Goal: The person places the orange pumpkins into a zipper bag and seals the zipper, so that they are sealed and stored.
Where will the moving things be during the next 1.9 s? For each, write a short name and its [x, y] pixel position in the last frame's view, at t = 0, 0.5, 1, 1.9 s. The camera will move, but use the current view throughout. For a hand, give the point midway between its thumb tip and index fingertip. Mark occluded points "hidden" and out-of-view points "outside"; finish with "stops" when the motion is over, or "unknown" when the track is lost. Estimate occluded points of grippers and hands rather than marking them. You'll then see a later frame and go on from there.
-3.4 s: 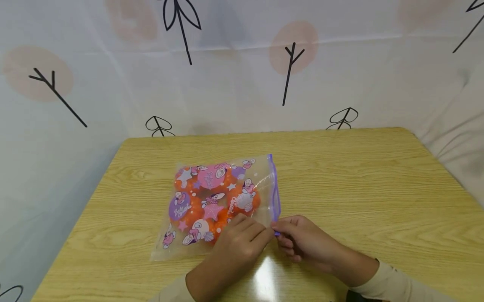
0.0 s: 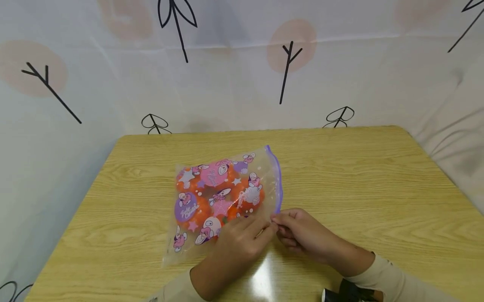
left hand: [279, 226] [279, 233] [273, 234] [273, 239]
right hand: [284, 226] [286, 211] [282, 189] [276, 159]

